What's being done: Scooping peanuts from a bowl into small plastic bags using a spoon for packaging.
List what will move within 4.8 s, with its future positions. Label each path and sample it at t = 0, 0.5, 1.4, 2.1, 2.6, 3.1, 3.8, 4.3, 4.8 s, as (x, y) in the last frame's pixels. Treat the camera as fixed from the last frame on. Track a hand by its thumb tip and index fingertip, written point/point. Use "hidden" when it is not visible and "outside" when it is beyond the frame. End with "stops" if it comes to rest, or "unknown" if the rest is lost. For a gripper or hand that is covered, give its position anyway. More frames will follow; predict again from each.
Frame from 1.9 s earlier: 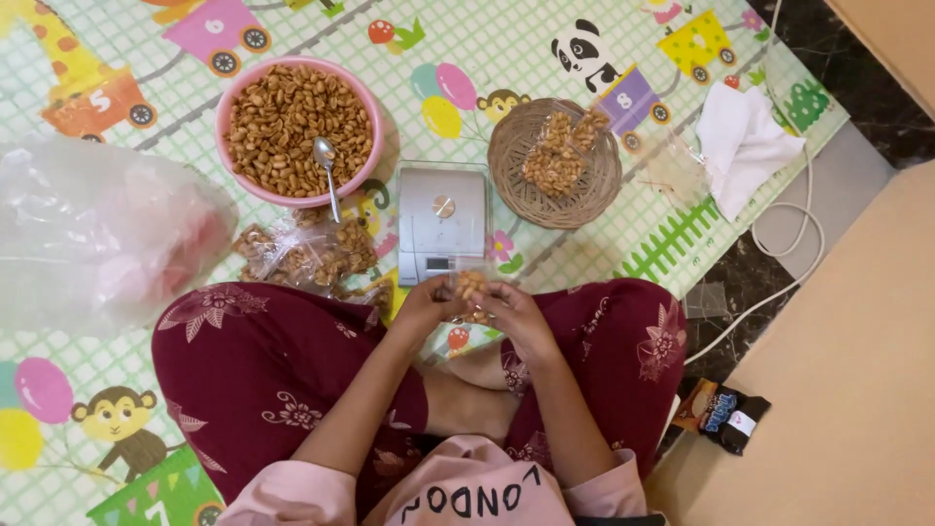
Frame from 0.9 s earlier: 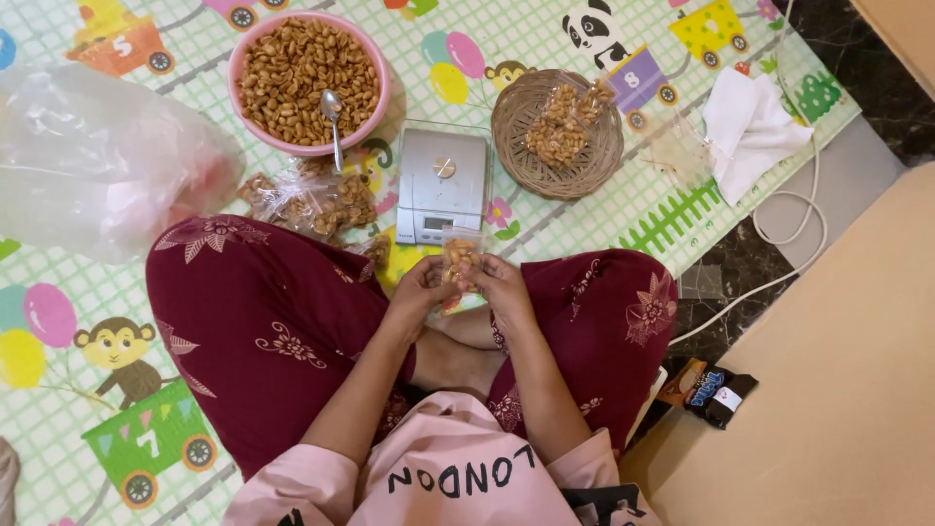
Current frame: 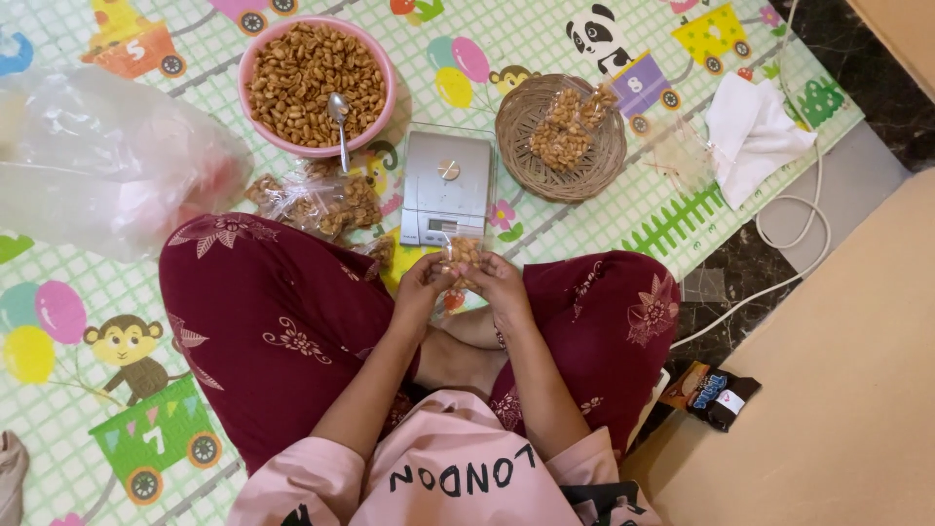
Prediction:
small clear bag filled with peanuts: (463, 254) (457, 257) (449, 254) (457, 248) (468, 254) (598, 168) (583, 152) (574, 149) (574, 149)
left hand: (456, 274)/(448, 256) (447, 265)/(444, 258) (451, 265)/(439, 251) (457, 273)/(442, 250) (458, 269)/(447, 250) (456, 268)/(455, 258) (458, 270)/(459, 273) (432, 271)/(421, 269) (386, 244)/(356, 243)
right hand: (460, 263)/(470, 256) (452, 275)/(461, 268) (452, 277)/(463, 254) (459, 266)/(469, 249) (471, 257)/(479, 246) (606, 168)/(614, 164) (588, 158)/(603, 149) (444, 233)/(444, 231) (453, 221)/(453, 215)

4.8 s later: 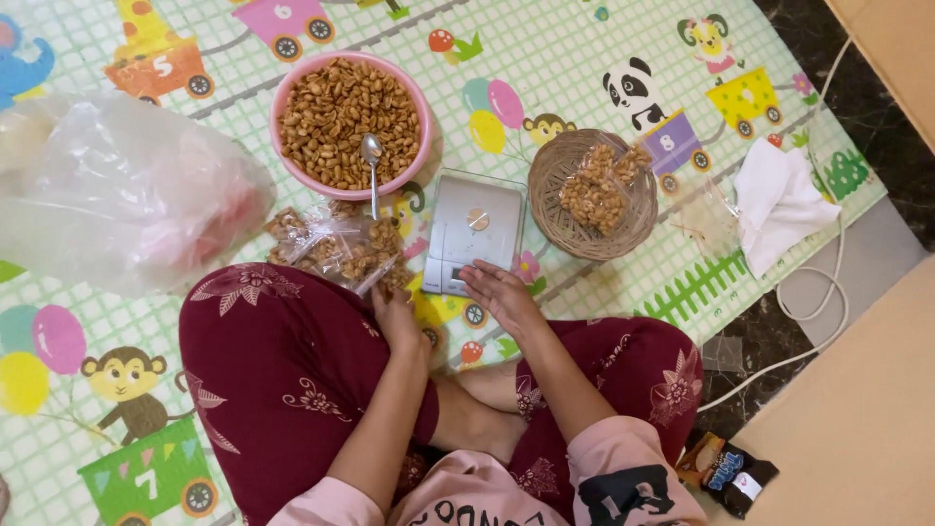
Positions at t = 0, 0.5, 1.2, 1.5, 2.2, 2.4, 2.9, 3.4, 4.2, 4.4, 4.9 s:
silver digital kitchen scale: (476, 235) (476, 235) (476, 235) (476, 235) (476, 235) (476, 235) (475, 213) (478, 185) (480, 185) (480, 185) (496, 120)
pile of small peanut packets: (336, 248) (336, 248) (323, 238) (318, 238) (332, 222) stops
left hand: (405, 287)/(373, 280) (309, 266)/(292, 240) (246, 260)/(240, 228) (303, 257)/(303, 233) (303, 264)/(306, 218) (326, 210)/(301, 200) (316, 163)/(306, 159) (305, 164)/(303, 160) (310, 171)/(303, 172) (339, 197)/(324, 210) (356, 209)/(342, 216)
right hand: (476, 272)/(475, 262) (399, 320)/(411, 266) (374, 276)/(352, 244) (367, 272)/(344, 240) (396, 320)/(408, 294) (468, 314)/(464, 313) (458, 282)/(462, 277) (463, 262)/(480, 245) (450, 269)/(473, 253) (462, 261)/(476, 251) (473, 188)/(494, 181)

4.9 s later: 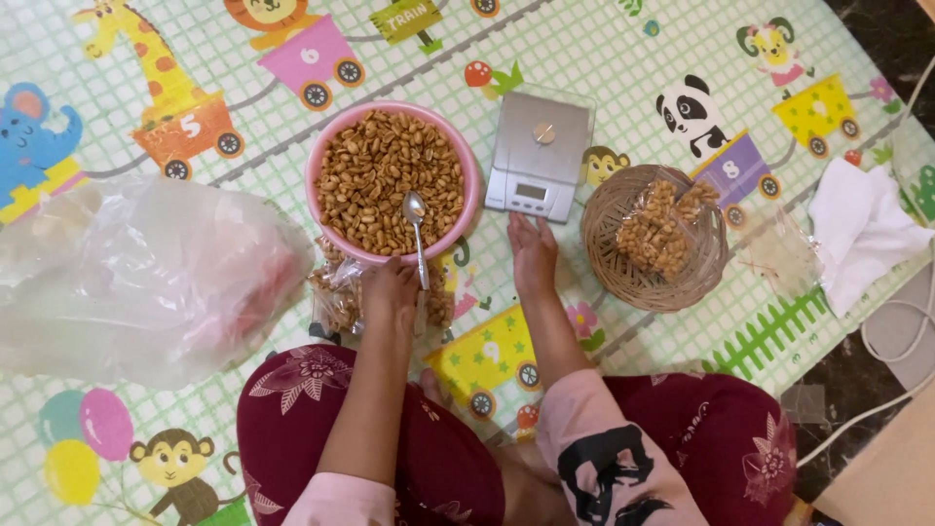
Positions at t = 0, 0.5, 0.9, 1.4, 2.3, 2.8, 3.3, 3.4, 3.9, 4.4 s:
pink bowl of peanuts: (392, 181) (390, 183) (453, 215) (523, 273) stops
metal spoon: (418, 232) (412, 235) (454, 270) (510, 326) (521, 332) stops
silver digital kitchen scale: (539, 152) (542, 114) stops
pile of small peanut packets: (370, 295) (370, 295) (370, 295) (370, 295) (370, 295) (366, 285) (377, 283) (374, 280) (368, 252) (368, 240)
stack of empty clear zip bags: (780, 256) (780, 256) (780, 256) (780, 256) (787, 231) (813, 250) (843, 271) (841, 275) (805, 283) (769, 278)
left hand: (394, 255)/(379, 259) (401, 247)/(361, 241) (431, 269)/(403, 257) (468, 330)/(434, 306) (424, 362)/(439, 357) (357, 305)/(366, 319) (376, 273)/(389, 281) (376, 268)/(390, 277) (377, 243)/(395, 257) (341, 283)/(331, 304)
right hand: (516, 224)/(536, 213) (534, 247)/(527, 226) (753, 293)/(749, 298) (766, 251)/(822, 271) (751, 236)/(834, 243) (789, 254)/(810, 249) (803, 273)/(820, 269) (800, 276)/(820, 272) (772, 288)/(799, 289) (748, 291)/(773, 282)

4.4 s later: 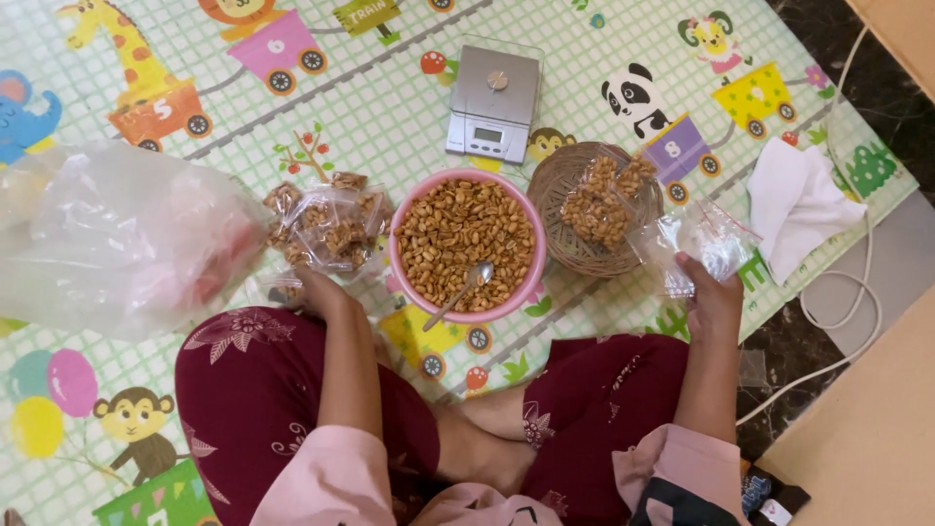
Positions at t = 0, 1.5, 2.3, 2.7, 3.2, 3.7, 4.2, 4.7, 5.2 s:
pink bowl of peanuts: (467, 244) (467, 244) (467, 244) (467, 244) (467, 244) (467, 244) (467, 244) (465, 249) (466, 292)
metal spoon: (465, 291) (465, 291) (465, 291) (465, 291) (465, 291) (465, 291) (465, 291) (465, 291) (468, 348)
pile of small peanut packets: (330, 224) (344, 194) (353, 193) (348, 193) (339, 192) stops
stack of empty clear zip bags: (694, 245) (675, 241) (675, 248) (580, 318) (548, 332) (549, 340) stops
single small clear zip bag: hidden hidden hidden hidden hidden (590, 278) (531, 293) (433, 271) (418, 268)
left hand: (302, 262)/(294, 286) (367, 250)/(338, 177) (308, 158)/(302, 163) (349, 175)/(330, 158) (411, 267)/(410, 251) (453, 286)/(455, 267) (492, 317)/(487, 284) (428, 263)/(414, 233) (403, 248)/(406, 241)
right hand: (682, 262)/(705, 254) (679, 264)/(698, 257) (675, 267)/(694, 263) (576, 312)/(611, 282) (563, 298)/(571, 293) (592, 295)/(603, 283) (543, 303)/(542, 297) (504, 296)/(524, 302) (513, 342)/(529, 331)

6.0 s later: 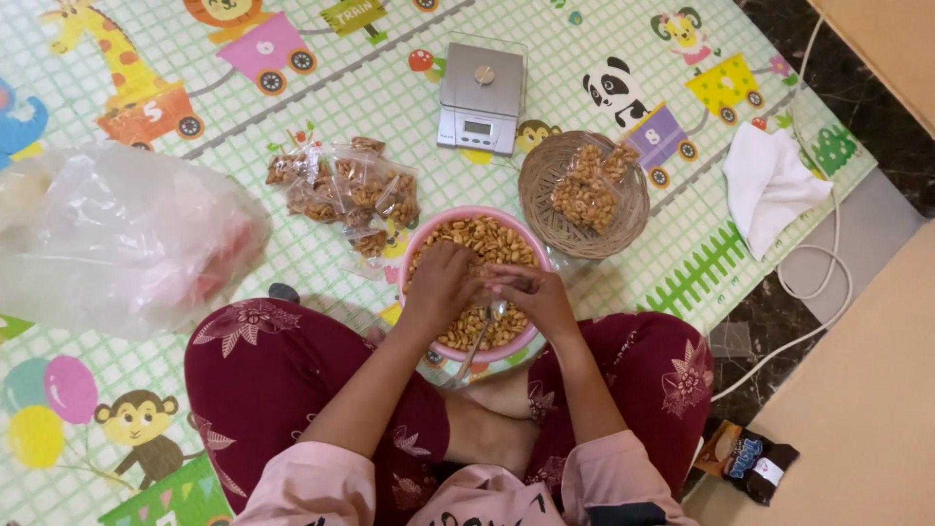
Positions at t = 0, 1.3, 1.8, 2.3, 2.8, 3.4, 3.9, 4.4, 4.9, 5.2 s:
metal spoon: (484, 335) (484, 335) (484, 335) (484, 335) (484, 335) (490, 324) (490, 324) (521, 297) (498, 240) (495, 255)
single small clear zip bag: (484, 278) (496, 252) (496, 266) (488, 251) (500, 280) (433, 238) stops
left hand: (483, 280)/(476, 259) (496, 282)/(497, 270) (495, 285)/(491, 275) (500, 291)/(510, 263) (517, 278)/(516, 261) (462, 244)/(428, 221) (462, 240)/(430, 221) stops
right hand: (492, 292)/(492, 264) (502, 283)/(499, 279) (512, 278)/(517, 276) (507, 279)/(510, 273) (503, 292)/(510, 269) (475, 360)/(465, 350) (479, 350)/(474, 346) (514, 300)/(516, 291) (519, 250)/(509, 246) (522, 255)/(512, 253)

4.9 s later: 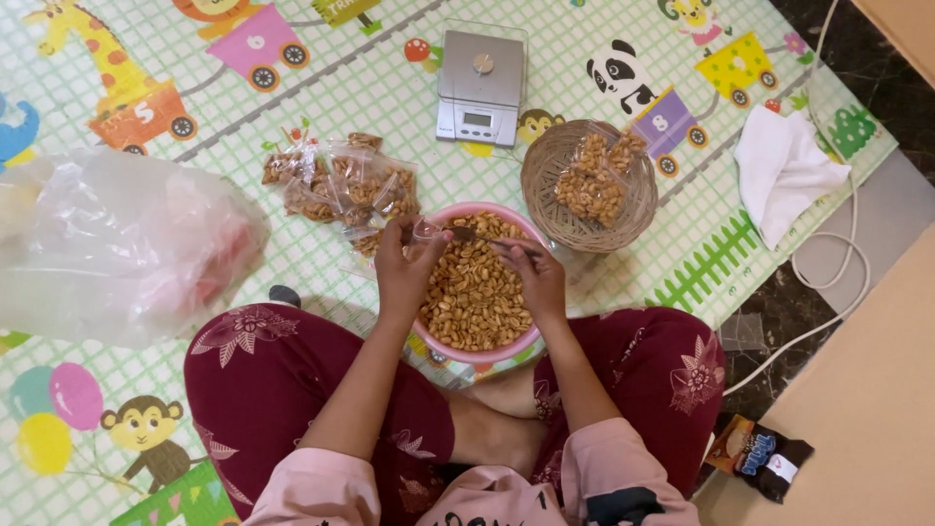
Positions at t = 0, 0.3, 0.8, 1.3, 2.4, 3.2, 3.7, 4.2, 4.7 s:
metal spoon: (492, 241) (492, 256) (499, 266) (549, 261) (508, 267) (524, 265) (536, 263) (542, 260) (511, 267)
single small clear zip bag: (428, 240) (426, 239) (456, 250) (476, 265) (468, 256) stops
left hand: (451, 232)/(422, 222) (453, 236)/(421, 223) (472, 262)/(444, 237) (484, 291)/(474, 246) (487, 273)/(462, 237) (484, 284)/(467, 240) stops
right hand: (518, 247)/(508, 243) (522, 252)/(512, 250) (529, 258)/(524, 251) (575, 257)/(577, 249) (532, 261)/(522, 262) (545, 269)/(549, 265) (550, 258)/(552, 255) (572, 257)/(572, 253) (535, 270)/(542, 268)

